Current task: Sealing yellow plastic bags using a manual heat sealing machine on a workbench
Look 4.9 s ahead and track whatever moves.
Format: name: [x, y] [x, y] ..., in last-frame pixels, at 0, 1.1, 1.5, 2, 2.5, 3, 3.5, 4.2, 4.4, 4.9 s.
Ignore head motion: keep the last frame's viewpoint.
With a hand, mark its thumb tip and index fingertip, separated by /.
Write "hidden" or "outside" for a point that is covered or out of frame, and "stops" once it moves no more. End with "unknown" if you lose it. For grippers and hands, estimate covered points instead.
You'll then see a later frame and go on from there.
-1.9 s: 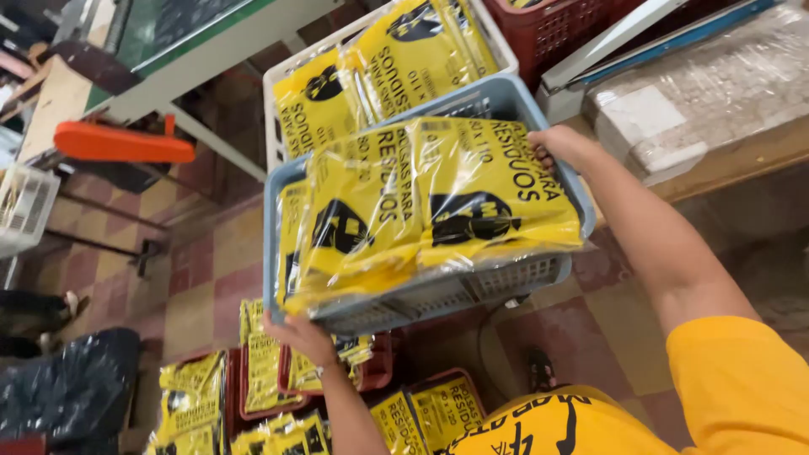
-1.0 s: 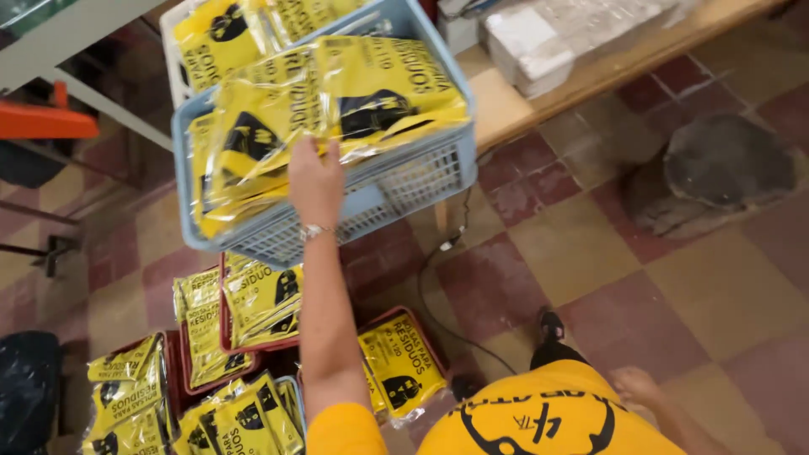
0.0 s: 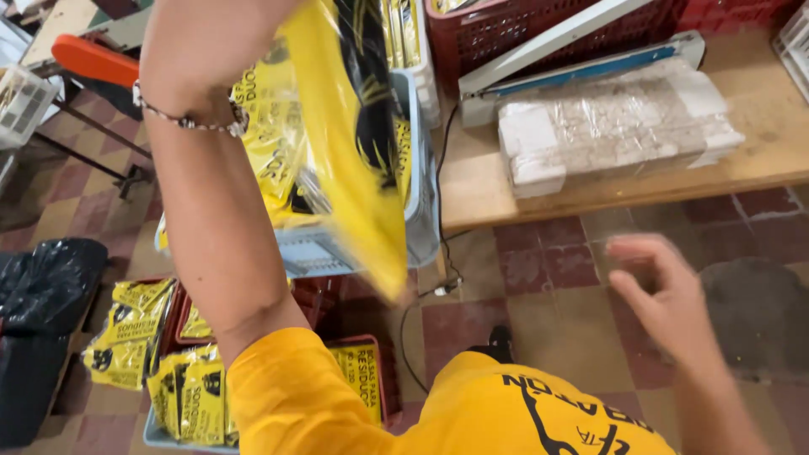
manual heat sealer with lever arm: [575, 57] [575, 57] [575, 57] [575, 57] [575, 57] [575, 57] [575, 57] [577, 66] [568, 87] [571, 89]
yellow pack of waste bags: [344, 139] [596, 123] [589, 132] [586, 143] [586, 149] [575, 176] [577, 164] [579, 157] [581, 165] [588, 147]
left hand: outside/[335, 13] [560, 119]/[548, 122] [556, 139]/[545, 122] [589, 124]/[554, 102] [567, 118]/[528, 108] [505, 122]/[497, 119] [503, 121]/[500, 117] [504, 118]/[500, 116] [505, 120]/[499, 118] [534, 122]/[516, 129]
right hand: [614, 272]/[613, 252] [638, 100]/[636, 102] [604, 109]/[604, 90] [580, 119]/[584, 97] [586, 118]/[601, 86] [606, 108]/[623, 98] [614, 85]/[620, 84] [592, 24]/[618, 36] [589, 34]/[609, 57] [583, 37]/[605, 59]

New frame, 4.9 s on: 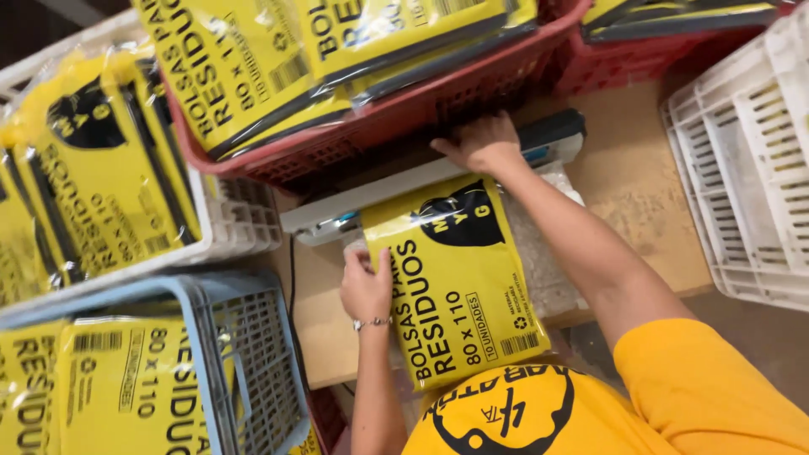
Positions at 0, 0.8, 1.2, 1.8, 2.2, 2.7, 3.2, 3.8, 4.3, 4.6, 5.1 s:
manual heat sealer with lever arm: [432, 179] [422, 176] [410, 176] [424, 174] [429, 146] [433, 150] [423, 152] stops
yellow pack of waste bags: [455, 278] [431, 281] [421, 273] [439, 279] [453, 263] [459, 265] [467, 273] [123, 152] [112, 148] stops
yellow pack of waste bags: [28, 392] [28, 392] [28, 392] [28, 392] [28, 392] [28, 392] [28, 392] [28, 392] outside outside [3, 432]
left hand: [389, 252]/[370, 258] [426, 256]/[374, 239] [463, 258]/[422, 221] [484, 252]/[440, 217] [493, 256]/[447, 221] [453, 259]/[411, 235] [411, 311]/[408, 306] outside outside outside outside
right hand: [431, 140]/[467, 146] [429, 145]/[454, 149] [424, 140]/[444, 140] [424, 137]/[450, 142] [424, 125]/[451, 116] [434, 147]/[439, 141] [510, 283]/[528, 232] [113, 140]/[119, 87] [286, 260]/[272, 241] [313, 322]/[299, 310] [365, 335]/[359, 331]

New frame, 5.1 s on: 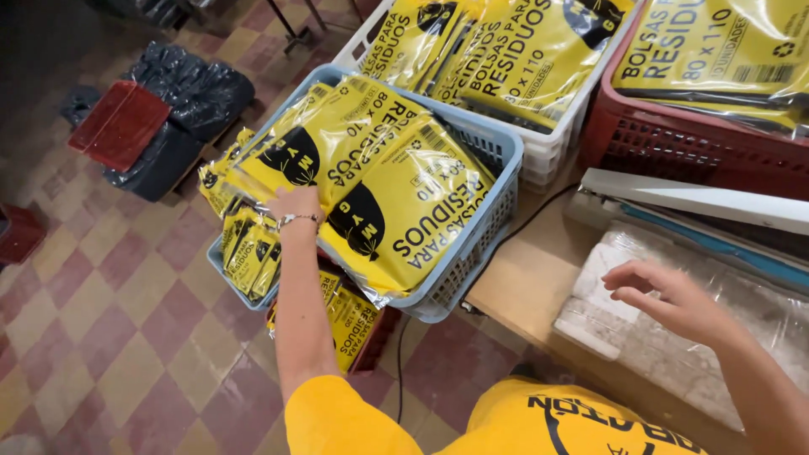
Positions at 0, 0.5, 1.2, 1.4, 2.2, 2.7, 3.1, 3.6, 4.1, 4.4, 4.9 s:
manual heat sealer with lever arm: [702, 217] [702, 217] [702, 217] [702, 217] [702, 217] [702, 217] [702, 217] [702, 217] [702, 217] [762, 228] [703, 250]
yellow pack of waste bags: [316, 145] [324, 112] [515, 266] [587, 270] [653, 348] [658, 347] [647, 341] [640, 338] [649, 335] [650, 334] [652, 346]
left hand: [313, 214]/[316, 204] [238, 92]/[251, 97] [481, 104]/[488, 98] [567, 132]/[652, 92] [662, 250]/[659, 239] [676, 235]/[664, 230] [648, 231]/[641, 232] [636, 224]/[622, 222] [622, 231]/[618, 227] [626, 225]/[625, 224] [633, 224]/[623, 224]
right hand: [618, 291]/[604, 287] [633, 286]/[615, 281] [649, 288]/[613, 243] [709, 303]/[712, 284] outside outside outside outside outside outside [764, 209]/[776, 230]

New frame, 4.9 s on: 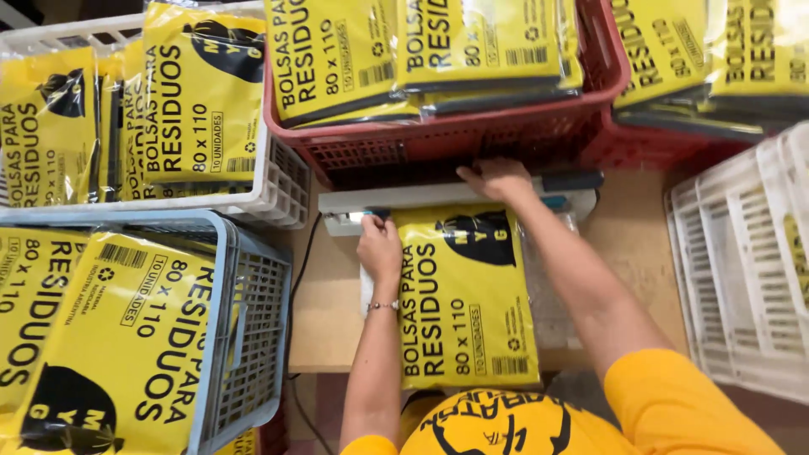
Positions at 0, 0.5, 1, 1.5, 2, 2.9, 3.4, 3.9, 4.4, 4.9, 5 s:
yellow pack of waste bags: [465, 297] [460, 312] [454, 315] [455, 309] [459, 290] [420, 290] [383, 291] [184, 104] [130, 117] stops
yellow pack of waste bags: [116, 348] [116, 348] [116, 348] [116, 348] [116, 348] [116, 348] [116, 348] [166, 330] [177, 317] [145, 246] [284, 234]
left hand: [389, 221]/[382, 225] [427, 253]/[388, 244] [428, 248]/[390, 239] [427, 257]/[391, 241] [427, 266]/[386, 245] [336, 300]/[327, 281] [205, 340]/[193, 344] [62, 320]/[34, 320] [83, 343]/[71, 329] outside [196, 401]/[78, 407]
right hand: [458, 170]/[479, 175] [455, 174]/[478, 175] [457, 179]/[478, 178] [456, 178]/[478, 179] [461, 173]/[474, 173] [463, 312]/[463, 291] [426, 322]/[418, 301] [171, 60]/[180, 45] [223, 285]/[194, 247] [281, 309]/[297, 282] [370, 308]/[377, 285]

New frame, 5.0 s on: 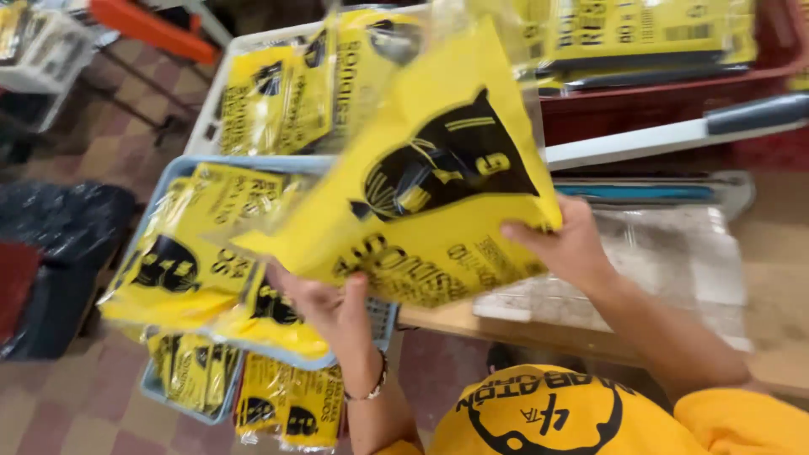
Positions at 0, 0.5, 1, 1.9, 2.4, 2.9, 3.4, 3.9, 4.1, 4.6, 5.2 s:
manual heat sealer with lever arm: [645, 158] [645, 158] [645, 158] [599, 159] [576, 183] [571, 189] [556, 188] [556, 195] [562, 189] [586, 160] [583, 164]
yellow pack of waste bags: [423, 177] [587, 284] [571, 289] [559, 287] [566, 293] [548, 294] [509, 287] [532, 286] [550, 280] [571, 269] [515, 258]
left hand: [363, 267]/[291, 252] [532, 227]/[534, 229] [511, 206]/[511, 209] [499, 198]/[495, 203] [508, 202]/[504, 207] [516, 216]/[501, 213] [509, 208]/[490, 215] [530, 216]/[509, 205] [533, 221]/[505, 217] [538, 227]/[515, 226] [454, 259]/[449, 256]
right hand: [497, 233]/[506, 214] [658, 242]/[660, 233] [653, 204]/[662, 204] [589, 129]/[612, 139] [583, 149]/[609, 162] [585, 153]/[604, 165] [587, 151]/[599, 161] [585, 147]/[598, 164] [586, 149]/[603, 161] [613, 109]/[607, 110] [550, 266]/[562, 265]

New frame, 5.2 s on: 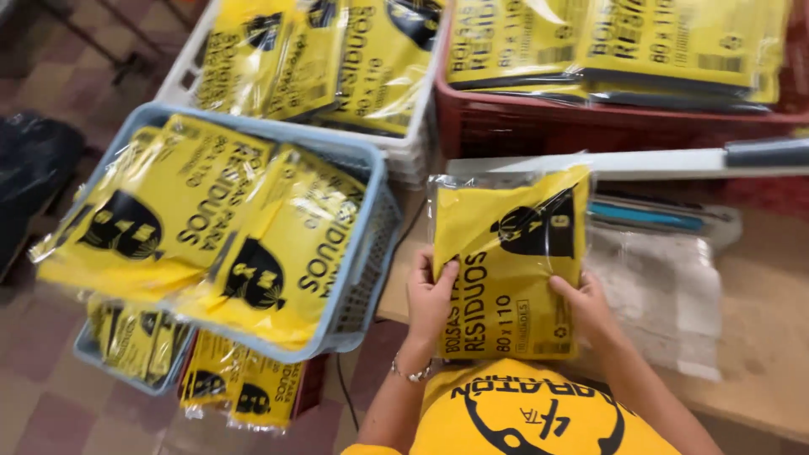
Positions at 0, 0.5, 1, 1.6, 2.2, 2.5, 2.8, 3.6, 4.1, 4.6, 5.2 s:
manual heat sealer with lever arm: [613, 183] [613, 183] [613, 183] [613, 183] [613, 183] [613, 183] [613, 183] [613, 183] [613, 183] [591, 189] [585, 195]
yellow pack of waste bags: [508, 265] [394, 53] [381, 44] stops
yellow pack of waste bags: [152, 209] [152, 209] [176, 210] [275, 213] [544, 277] [551, 302] [542, 298] [541, 294] [551, 288] [547, 296] [549, 304]
left hand: [455, 262]/[449, 258] [285, 279]/[283, 277] [254, 273]/[221, 265] [251, 294]/[197, 301] [484, 224]/[490, 242] [532, 217]/[532, 215] [522, 201]/[519, 202] [507, 209]/[505, 207] [505, 202]/[500, 202] [507, 200]/[500, 200] [535, 234]/[506, 223]
right hand: [547, 281]/[558, 280] outside [455, 162]/[451, 150] [351, 233]/[347, 193] [666, 269]/[655, 279] [666, 247]/[667, 243] [651, 233]/[653, 227] [647, 223]/[659, 226] [645, 211]/[649, 211] [602, 164]/[616, 178] [589, 169]/[605, 184]

